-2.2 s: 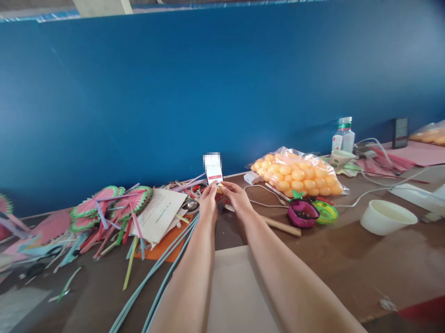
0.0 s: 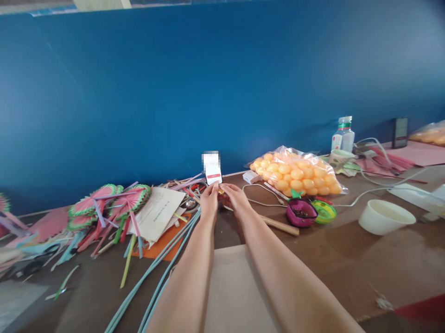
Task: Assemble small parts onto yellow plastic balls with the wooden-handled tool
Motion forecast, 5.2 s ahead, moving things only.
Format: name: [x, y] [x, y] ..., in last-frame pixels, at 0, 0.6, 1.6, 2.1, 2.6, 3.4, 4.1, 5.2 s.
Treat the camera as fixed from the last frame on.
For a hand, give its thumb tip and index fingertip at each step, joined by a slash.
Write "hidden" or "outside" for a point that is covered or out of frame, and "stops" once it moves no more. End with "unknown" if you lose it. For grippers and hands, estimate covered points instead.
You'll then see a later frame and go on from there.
small yellow plastic ball: [220, 191] [220, 188] [218, 188] [217, 186] [215, 186] [214, 186] [214, 187] [215, 182]
left hand: [217, 183]/[219, 182] [214, 182]/[218, 181] [211, 182]/[215, 184] [211, 181]/[213, 185] [211, 182]/[212, 188] [208, 182]/[212, 188] [209, 182]/[213, 188] [210, 182]/[211, 181]
right hand: [220, 184]/[220, 186] [223, 181]/[221, 185] [222, 182]/[221, 183] [216, 188]/[217, 182] [216, 189]/[215, 183] [216, 191]/[214, 182] [215, 192]/[212, 183] [216, 185]/[217, 179]

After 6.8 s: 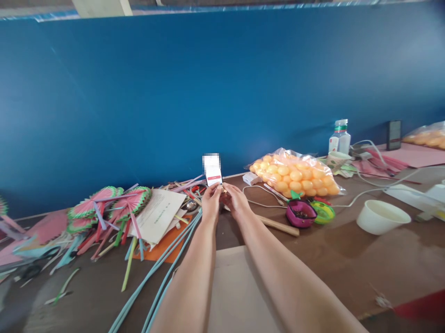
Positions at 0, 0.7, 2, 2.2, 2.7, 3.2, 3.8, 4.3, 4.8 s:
left hand: [221, 185]/[219, 183] [220, 186]/[219, 185] [220, 186]/[219, 186] [216, 188]/[215, 188] stops
right hand: [224, 184]/[224, 185] [223, 183]/[223, 187] [221, 186]/[221, 189] [225, 185]/[223, 188] [256, 172]/[255, 174] [308, 215]/[308, 218] [309, 216]/[306, 218] [276, 186]/[276, 187] [219, 183]/[222, 184]

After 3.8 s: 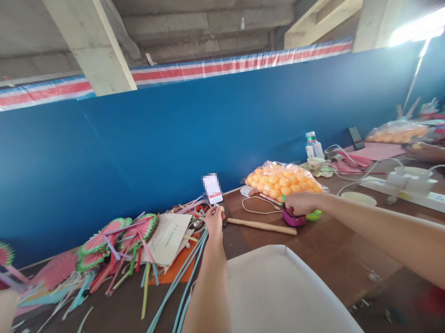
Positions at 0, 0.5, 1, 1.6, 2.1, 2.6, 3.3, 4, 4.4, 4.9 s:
left hand: [221, 206]/[218, 206] [219, 206]/[217, 206] [216, 205]/[215, 206] [217, 206]/[214, 207] [216, 207]/[214, 206] [216, 206]/[214, 206] [211, 206]/[210, 204] [211, 204]/[213, 205] stops
right hand: [301, 214]/[298, 217] [267, 192]/[267, 193] [220, 198]/[223, 199] [221, 200]/[222, 200] [221, 199]/[223, 200] [222, 200]/[223, 199] [217, 204]/[218, 203] [216, 205]/[218, 207] stops

